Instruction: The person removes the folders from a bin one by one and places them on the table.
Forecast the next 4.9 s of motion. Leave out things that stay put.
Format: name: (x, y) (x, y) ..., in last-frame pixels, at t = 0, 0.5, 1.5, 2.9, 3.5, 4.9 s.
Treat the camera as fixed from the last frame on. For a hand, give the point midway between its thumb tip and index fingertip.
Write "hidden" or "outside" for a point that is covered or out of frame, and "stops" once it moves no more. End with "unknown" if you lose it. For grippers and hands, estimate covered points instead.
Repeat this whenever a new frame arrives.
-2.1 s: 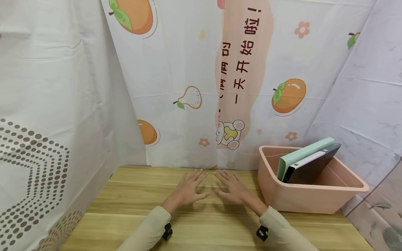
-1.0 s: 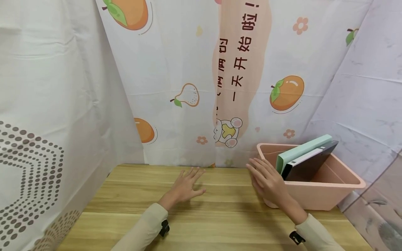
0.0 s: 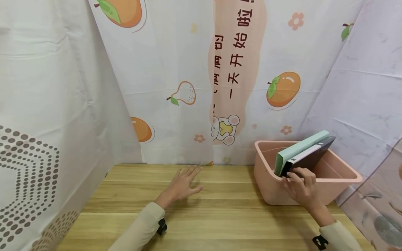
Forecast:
right hand: (289, 178) (298, 176) (294, 181) stops

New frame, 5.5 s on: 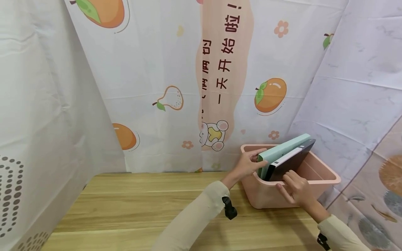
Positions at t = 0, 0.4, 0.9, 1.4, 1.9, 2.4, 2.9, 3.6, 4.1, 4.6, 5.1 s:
mint green folder: (282, 150) (281, 150) (280, 150) (280, 150) (280, 150) (280, 150) (278, 149) (281, 143) (276, 132) (271, 120) (254, 125)
left hand: (268, 156) (268, 155) (266, 154) (265, 154) (265, 154) (265, 155) (263, 151) (262, 137) (247, 121) (234, 111) (217, 112)

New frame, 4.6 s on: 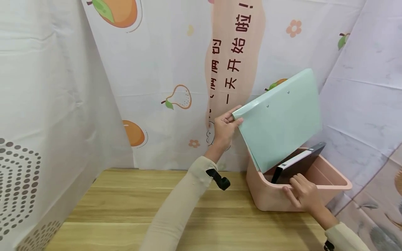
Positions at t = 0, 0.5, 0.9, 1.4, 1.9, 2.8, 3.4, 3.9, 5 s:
mint green folder: (280, 122) (262, 127) (254, 132) (240, 133) (223, 138) (202, 152) (206, 168) (199, 169) (200, 172)
left hand: (243, 112) (225, 112) (213, 116) (197, 119) (177, 123) (160, 134) (168, 146) (163, 146) (163, 144)

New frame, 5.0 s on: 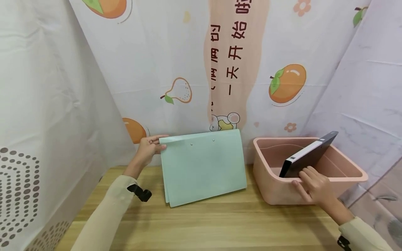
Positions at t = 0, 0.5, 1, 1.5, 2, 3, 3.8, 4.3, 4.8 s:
mint green folder: (203, 169) (213, 176) (214, 180) (214, 182) (215, 182) (221, 183) (222, 183) stops
left hand: (164, 141) (172, 144) (176, 149) (176, 151) (178, 152) (187, 153) stops

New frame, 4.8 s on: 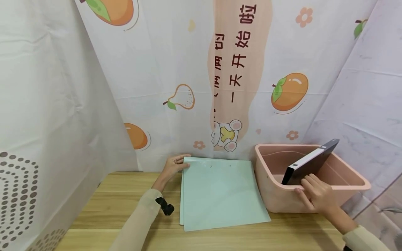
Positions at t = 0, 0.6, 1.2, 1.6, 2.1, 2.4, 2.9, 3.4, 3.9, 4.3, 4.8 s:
left hand: (188, 161) (190, 163) (191, 165) (190, 166) (189, 168) (189, 169) (189, 169) (188, 171) stops

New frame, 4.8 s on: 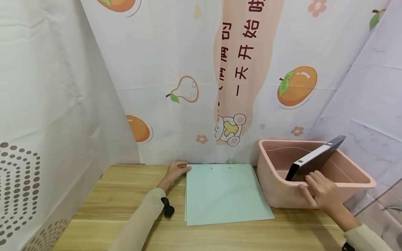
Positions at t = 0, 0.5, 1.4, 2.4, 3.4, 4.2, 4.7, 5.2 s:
left hand: (187, 166) (187, 167) (187, 166) (186, 161) (199, 155) (242, 148) (279, 151) (295, 160)

